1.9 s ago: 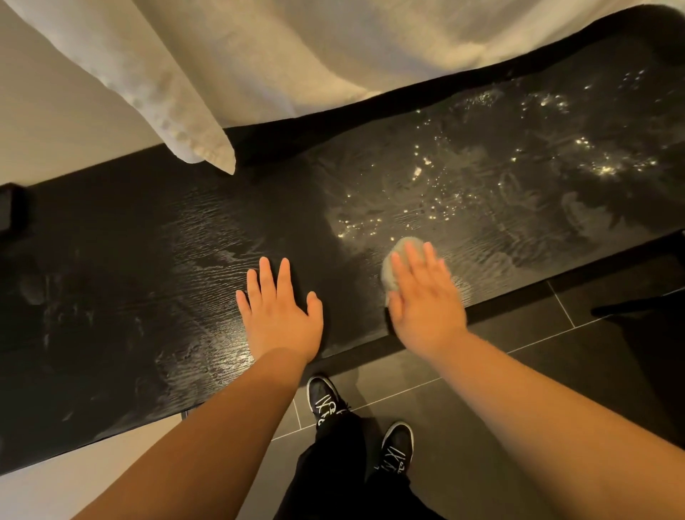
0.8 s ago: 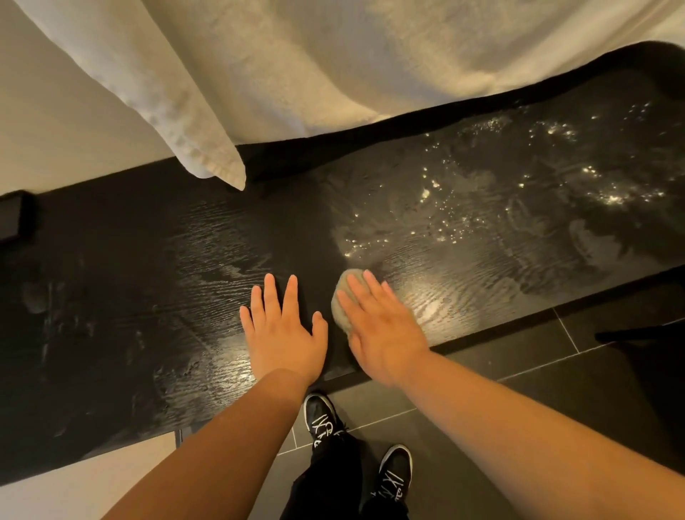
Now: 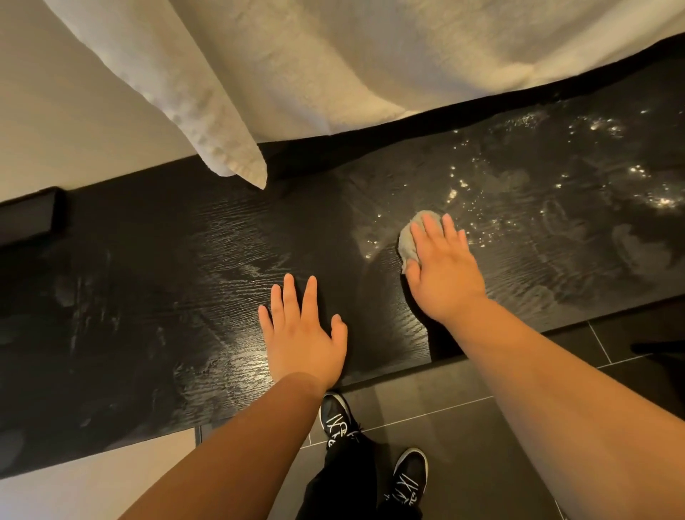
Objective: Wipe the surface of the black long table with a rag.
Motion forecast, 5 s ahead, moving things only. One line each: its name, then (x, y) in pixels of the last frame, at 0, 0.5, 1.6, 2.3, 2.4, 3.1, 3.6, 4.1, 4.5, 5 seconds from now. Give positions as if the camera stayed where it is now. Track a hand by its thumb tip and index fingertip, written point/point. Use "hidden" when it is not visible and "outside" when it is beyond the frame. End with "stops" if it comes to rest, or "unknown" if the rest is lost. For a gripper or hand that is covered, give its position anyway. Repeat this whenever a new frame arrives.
small gray rag: (414, 237) (387, 238) (393, 225) (358, 272) (356, 276) (391, 204) (390, 200) (384, 196) (349, 230) (343, 222)
left hand: (334, 313)/(308, 277) (334, 314)/(308, 278) (334, 313)/(307, 278) (334, 314)/(307, 279) (335, 316)/(308, 280) (319, 244)/(301, 209) (319, 245)/(301, 212) (320, 245)/(302, 212) (314, 227)/(294, 201) (317, 229)/(294, 202)
right hand: (415, 259)/(419, 226) (389, 261)/(390, 230) (390, 247)/(399, 214) (354, 308)/(356, 266) (359, 313)/(354, 271) (386, 226)/(395, 192) (388, 219)/(395, 189) (384, 216)/(387, 186) (357, 252)/(346, 222) (355, 244)/(341, 217)

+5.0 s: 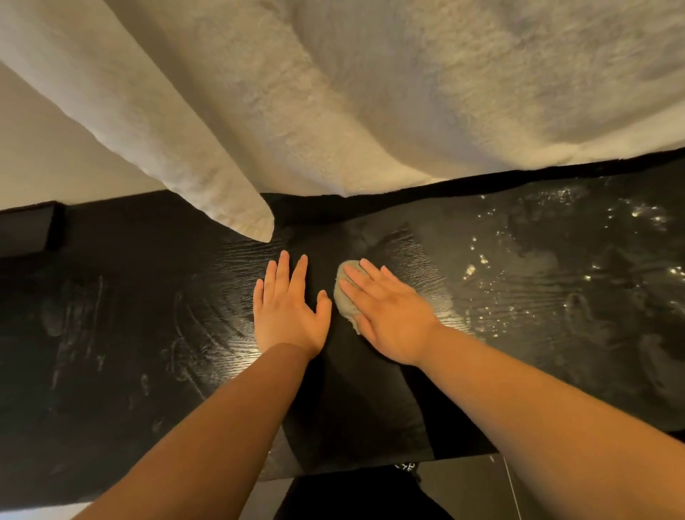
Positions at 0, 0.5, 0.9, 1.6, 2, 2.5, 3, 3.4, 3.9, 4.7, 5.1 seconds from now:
small gray rag: (349, 286) (355, 272) (362, 254) (341, 243) (358, 247) (379, 245) (391, 251) (411, 225) (440, 222) (434, 240) (451, 219)
left hand: (320, 289)/(300, 255) (322, 289)/(299, 255) (323, 290)/(300, 255) (323, 290)/(299, 256) (323, 289)/(301, 254) (323, 289)/(300, 255) (323, 290)/(300, 253) (323, 290)/(300, 254) (324, 290)/(300, 256) (398, 253)/(388, 214) (399, 254)/(388, 214)
right hand: (358, 314)/(348, 279) (364, 299)/(351, 264) (368, 284)/(365, 245) (351, 266)/(339, 228) (365, 274)/(358, 238) (383, 271)/(380, 236) (395, 278)/(395, 241) (411, 250)/(418, 215) (436, 242)/(448, 208) (438, 262)/(436, 231) (454, 244)/(454, 211)

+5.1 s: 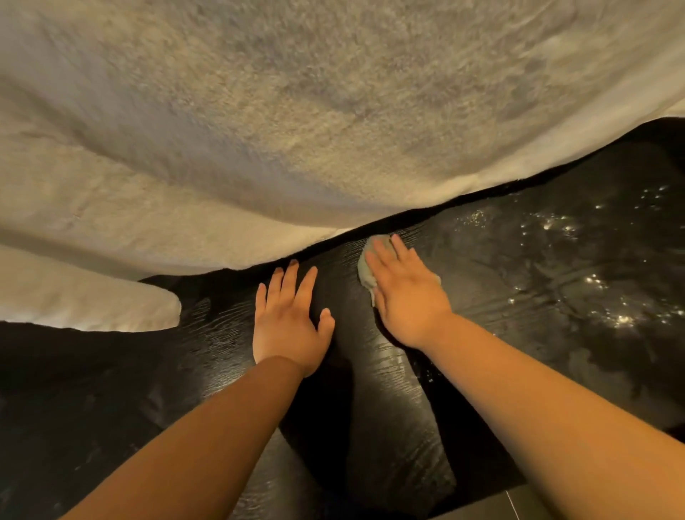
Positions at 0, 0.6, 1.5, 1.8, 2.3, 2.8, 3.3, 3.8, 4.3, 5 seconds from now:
small gray rag: (372, 262) (369, 276) (390, 285) (423, 282) (416, 321) (402, 363) (395, 389) (394, 428) (372, 448) (506, 415)
left hand: (325, 308)/(308, 266) (325, 307)/(309, 265) (324, 308)/(309, 266) (324, 307)/(309, 266) (326, 310)/(311, 269) (313, 364)/(306, 316) (315, 378)/(311, 327) (316, 378)/(311, 328) (314, 375)/(311, 328) (377, 411)/(354, 363)
right hand: (378, 288)/(375, 252) (375, 307)/(367, 266) (386, 314)/(396, 274) (422, 308)/(429, 274) (416, 348)/(421, 310) (403, 391)/(408, 349) (395, 423)/(400, 378) (397, 462)/(398, 413) (372, 483)/(374, 430) (506, 449)/(509, 400)

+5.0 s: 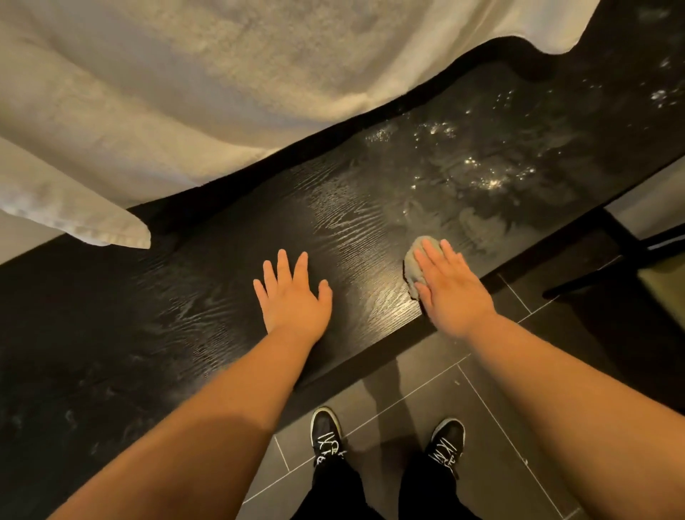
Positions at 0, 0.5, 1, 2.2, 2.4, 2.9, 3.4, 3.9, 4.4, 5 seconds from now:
small gray rag: (418, 263) (433, 246) (435, 240) (438, 205) (392, 240) (388, 230) (381, 219) (394, 202) (414, 186) (399, 178)
left hand: (323, 280)/(301, 254) (348, 275)/(320, 248) (348, 274)/(319, 249) (349, 274)/(319, 248) (349, 274)/(319, 249) (348, 274)/(319, 249) (349, 272)/(319, 245) (348, 271)/(318, 245) (348, 271)/(318, 246) (347, 213)/(327, 188)
right hand: (421, 283)/(421, 254) (441, 268)/(433, 238) (448, 261)/(433, 235) (441, 223)/(442, 198) (396, 264)/(391, 232) (399, 251)/(389, 224) (391, 243)/(383, 221) (401, 222)/(394, 202) (411, 204)/(415, 179) (401, 194)/(401, 168)

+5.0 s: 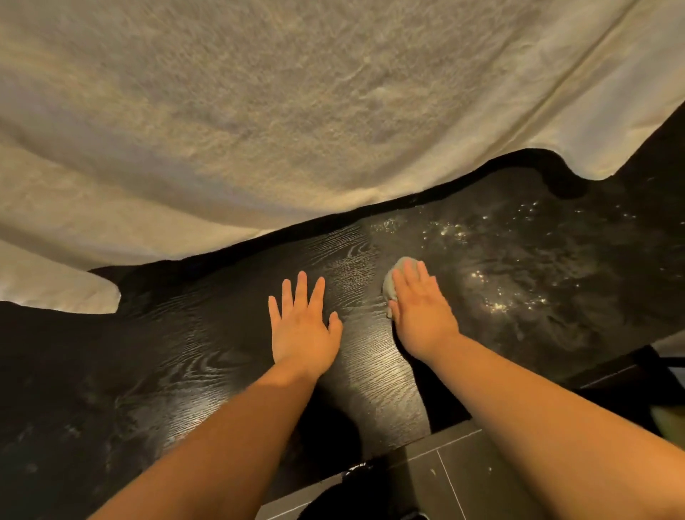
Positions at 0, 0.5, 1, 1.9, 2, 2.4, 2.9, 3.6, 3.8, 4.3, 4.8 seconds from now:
small gray rag: (397, 280) (410, 260) (406, 252) (416, 241) (408, 244) (412, 245) (417, 231) (386, 230) (382, 241) (381, 234) (380, 227)
left hand: (333, 310)/(318, 275) (333, 312)/(317, 279) (333, 312)/(317, 278) (334, 310)/(317, 278) (334, 312)/(317, 279) (338, 302)/(316, 268) (352, 264)/(332, 234) stops
right hand: (395, 299)/(401, 268) (402, 282)/(408, 255) (403, 272)/(406, 245) (421, 263)/(421, 238) (404, 268)/(409, 241) (416, 265)/(414, 238) (421, 246)/(421, 220) (389, 248)/(390, 214) (396, 258)/(381, 232) (399, 246)/(383, 224) (394, 238)/(384, 237)

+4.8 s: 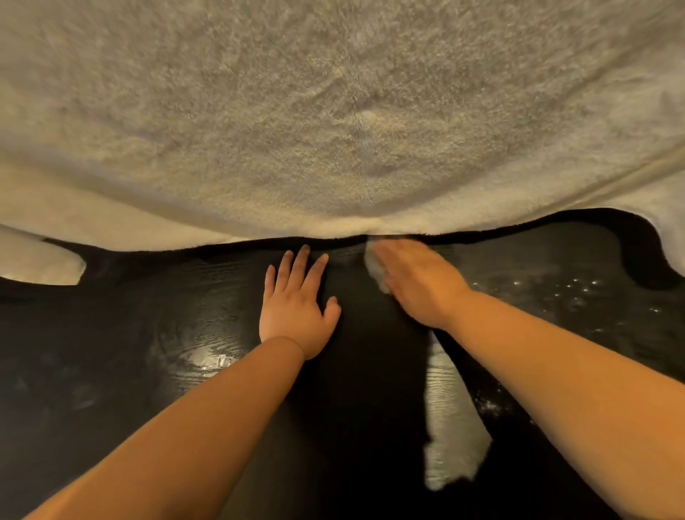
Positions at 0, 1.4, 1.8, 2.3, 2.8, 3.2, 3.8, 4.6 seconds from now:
small gray rag: (378, 261) (387, 314) (441, 303) (430, 335) (463, 355) (521, 371) (509, 408) (533, 460)
left hand: (333, 295)/(321, 253) (335, 296)/(320, 254) (334, 296)/(320, 255) (333, 299)/(321, 258) (385, 360)/(377, 309) (386, 358)/(380, 310) (384, 360)/(389, 319) (462, 422)/(437, 364)
right hand: (390, 279)/(380, 274) (388, 342)/(390, 301) (436, 329)/(456, 290) (428, 366)/(445, 318) (458, 386)/(479, 340) (510, 396)/(538, 356) (502, 448)/(522, 395) (536, 501)/(538, 441)

